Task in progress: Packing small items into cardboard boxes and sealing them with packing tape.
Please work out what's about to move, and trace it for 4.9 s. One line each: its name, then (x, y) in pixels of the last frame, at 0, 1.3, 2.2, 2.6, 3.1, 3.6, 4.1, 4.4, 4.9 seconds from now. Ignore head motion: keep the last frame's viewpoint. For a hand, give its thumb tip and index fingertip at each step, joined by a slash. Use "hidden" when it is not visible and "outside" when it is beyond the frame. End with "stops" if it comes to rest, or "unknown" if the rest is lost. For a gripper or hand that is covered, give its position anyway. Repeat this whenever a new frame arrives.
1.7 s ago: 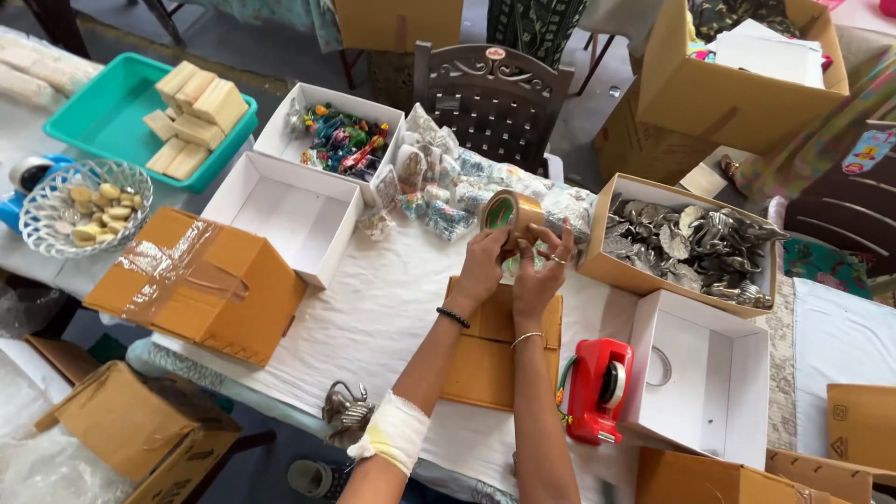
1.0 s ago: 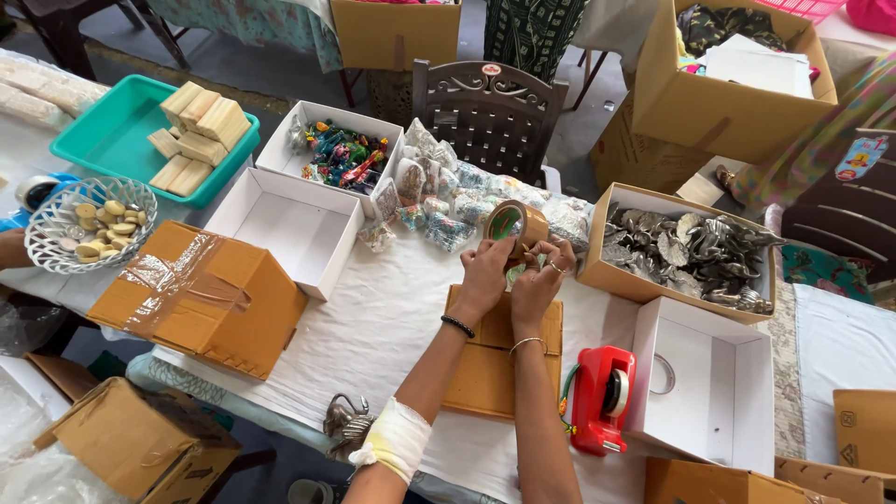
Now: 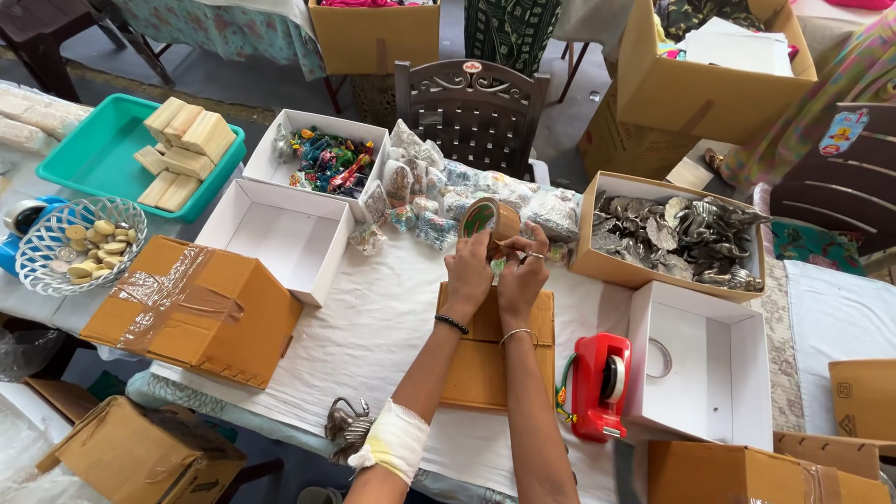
brown packing tape roll: (490, 224) (493, 264) (421, 263) (352, 301) (320, 321) (316, 322) (320, 319) (324, 318) (331, 319)
left hand: (483, 258)/(489, 232) (508, 267)/(491, 256) (425, 283)/(411, 272) (368, 306)/(349, 303) (312, 312)/(311, 321) (322, 309)/(317, 321) (336, 296)/(324, 315) (342, 297)/(329, 315) (353, 300)/(336, 316)
right hand: (512, 249)/(528, 223) (548, 256)/(559, 257) (542, 251)/(564, 255) (536, 251)/(560, 253) (539, 250)/(559, 252) (548, 295)/(570, 297) (553, 321)/(576, 322) (557, 329)/(578, 329) (561, 333)/(581, 336)

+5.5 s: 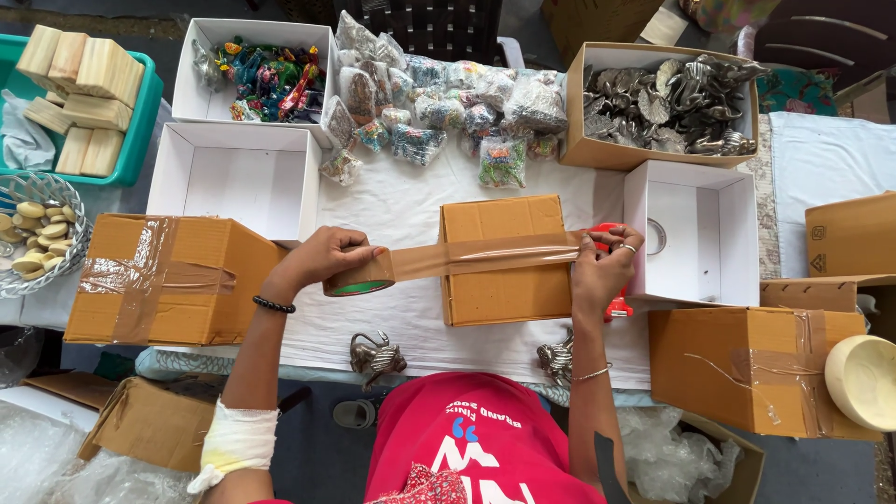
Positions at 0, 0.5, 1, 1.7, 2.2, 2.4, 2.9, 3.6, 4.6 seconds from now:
brown packing tape roll: (358, 273) (346, 264) (382, 289) (427, 271) (437, 268) (419, 277) (409, 280) (393, 269) (415, 291)
left hand: (379, 250)/(362, 263) (386, 236)/(361, 253) (407, 259)/(392, 268) (435, 259)/(416, 266) (435, 258)/(422, 266) (437, 259)/(429, 266) (426, 270)/(416, 278) (407, 254)/(392, 258) (429, 266)/(434, 261)
right hand: (586, 234)/(613, 230) (577, 237)/(600, 221) (575, 236)/(593, 233) (492, 294)/(514, 272) (526, 257)/(572, 237) (531, 252)/(571, 245) (531, 244)/(558, 240) (441, 246)/(459, 215) (433, 255)/(443, 225)

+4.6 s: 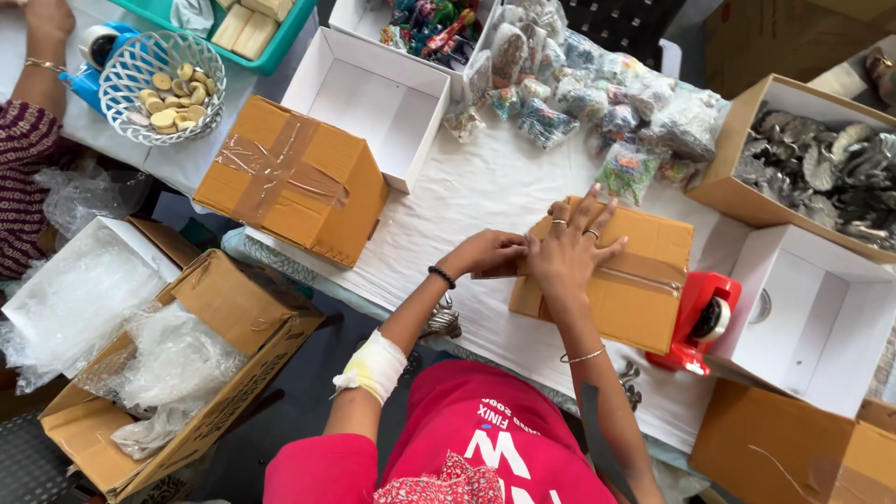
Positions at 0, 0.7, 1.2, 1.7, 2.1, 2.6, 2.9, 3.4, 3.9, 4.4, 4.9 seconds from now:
brown packing tape roll: (498, 266) (505, 253) (501, 258) (487, 273) (476, 286) (483, 288) (487, 289) (494, 284) (501, 279) (502, 281) (489, 271)
small brown cardboard box: (610, 276) (607, 271) (608, 272) (597, 276) (587, 268) (593, 264) (590, 269) (598, 270) stops
small green and yellow cutter: hidden hidden hidden hidden (650, 307) (650, 307) (650, 307) (650, 307) (650, 307) (608, 285) (541, 250)
left hand: (522, 247)/(526, 244) (527, 247)/(530, 236) (520, 242)/(525, 240) (509, 259)/(512, 250) (499, 263)/(497, 254) (514, 254)/(511, 246) (507, 264)/(501, 255) (519, 251)/(523, 241) (520, 262)/(521, 259) (517, 253)/(515, 255) (512, 256)/(513, 254)
right hand: (534, 239)/(555, 214) (536, 233)/(528, 223) (526, 237)/(526, 221) (517, 234)/(520, 218) (511, 224)/(517, 219) (519, 220)/(515, 219) (518, 224)/(515, 224) (532, 255)/(532, 239) (688, 295)/(692, 290) (644, 296)/(653, 296) (552, 256)/(543, 239)

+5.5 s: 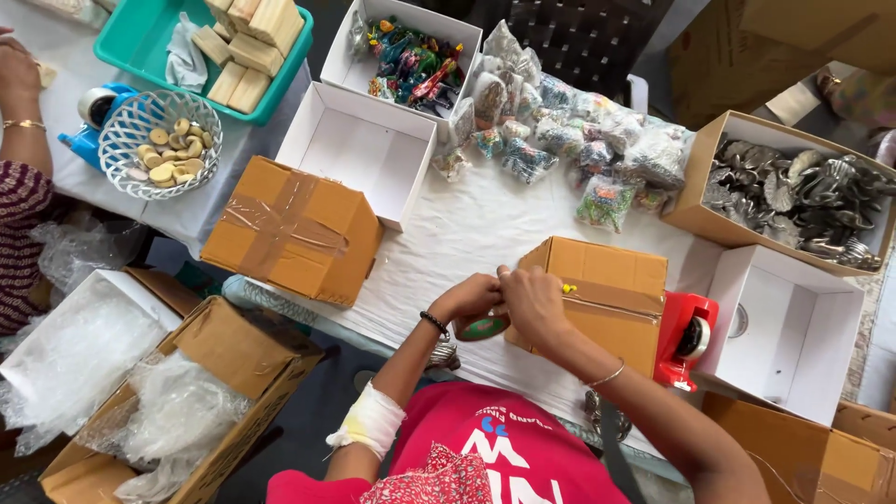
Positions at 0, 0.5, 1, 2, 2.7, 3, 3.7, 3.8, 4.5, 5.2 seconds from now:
brown packing tape roll: (480, 323) (481, 328) (481, 320) (481, 302) (541, 311) (604, 331) (575, 314) (571, 309) (423, 238) (450, 245)
small brown cardboard box: (595, 304) (595, 304) (595, 304) (595, 304) (598, 314) (606, 317) (622, 329) (630, 331) (633, 317) (606, 320)
small green and yellow cutter: (566, 288) (558, 303) (560, 265) hidden hidden hidden hidden hidden hidden hidden
left hand: (503, 297)/(505, 296) (504, 292)/(501, 297) (511, 302)/(506, 298) (507, 286)/(509, 295) (601, 301)/(566, 303) (634, 299)/(589, 306) (552, 258)/(533, 273) (546, 247)/(539, 262) (492, 213)/(508, 216) (452, 247)/(447, 236)
right hand: (508, 301)/(507, 279) (508, 292)/(507, 280) (501, 267)/(501, 255) (528, 217)/(518, 199) (560, 312)/(615, 251) (632, 312)/(686, 279) (681, 321)/(721, 278) (698, 313)/(739, 281) (715, 303)/(737, 282) (615, 311)/(633, 273)

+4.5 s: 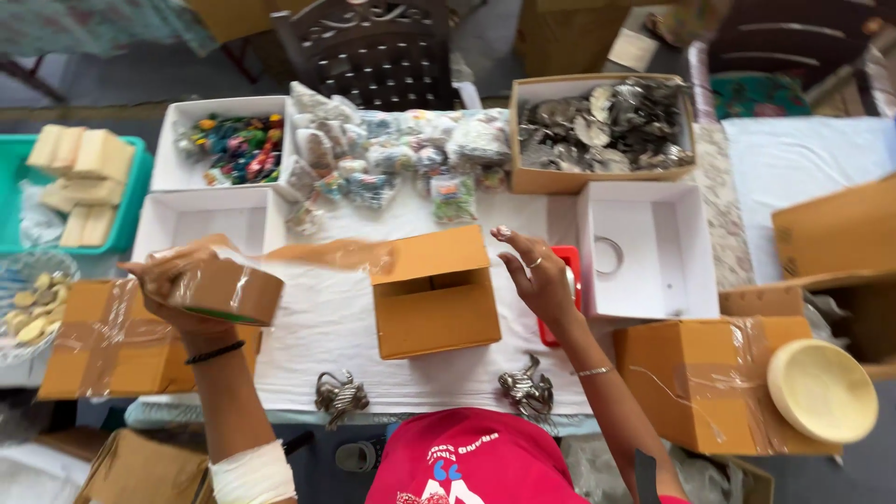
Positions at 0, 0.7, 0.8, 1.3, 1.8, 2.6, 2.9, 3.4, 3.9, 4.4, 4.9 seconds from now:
brown packing tape roll: (227, 293) (328, 289) (319, 291) (316, 310) (317, 296) stops
small brown cardboard box: (434, 293) (428, 304) (419, 297) (422, 310) (421, 305) (432, 287) (434, 295) (427, 292) (427, 293) (431, 309) (437, 305)
left hand: (288, 249)/(310, 246) (323, 292)/(315, 283) (326, 300)/(319, 293) (292, 317)/(292, 320) (411, 268)/(412, 232) (446, 280)/(417, 229) (427, 296)/(429, 238) (347, 291)/(369, 244) (356, 306)/(352, 259) (407, 373)/(392, 285) (429, 289)/(402, 243)
right hand: (501, 254)/(502, 229) (433, 293)/(432, 255) (433, 294)/(432, 257) (446, 299)/(457, 285) (460, 354)/(451, 323) (488, 314)/(520, 234) (500, 336)/(450, 284) (446, 330)/(419, 287) (440, 343)/(400, 300) (477, 389)/(476, 299) (471, 365)/(484, 299)

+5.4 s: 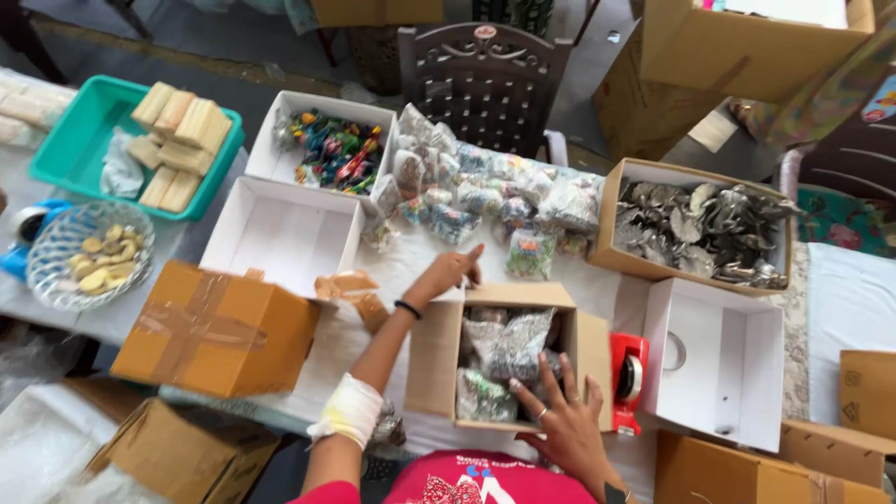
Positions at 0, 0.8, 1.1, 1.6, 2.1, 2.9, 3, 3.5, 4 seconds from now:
small brown cardboard box: (511, 361) (510, 356) (510, 356) (507, 352) (514, 354) (509, 363) (517, 358) (518, 336) (513, 348)
small wrapped pinkish figurine: hidden (570, 230) (566, 245) (611, 278) (560, 328) hidden hidden hidden hidden
small wrapped white figurine: (433, 193) (433, 193) (433, 193) (433, 193) (433, 193) (433, 193) (433, 193) (439, 199) (502, 230)
left hand: (479, 251)/(476, 282) (495, 219)/(488, 185) (484, 204)/(491, 197) (468, 300)/(485, 268) (514, 347)/(506, 287) (485, 275)/(491, 279) (479, 244)/(477, 237) (440, 207)/(435, 194) (495, 233)/(507, 225)
right hand: (518, 442)/(513, 382) (614, 299)/(608, 293) (563, 258)/(573, 244) (598, 291)/(609, 293) (558, 327)/(565, 320) (496, 340)/(513, 284) (493, 340)/(512, 281) (492, 336)/(511, 276) (534, 296)/(537, 269)

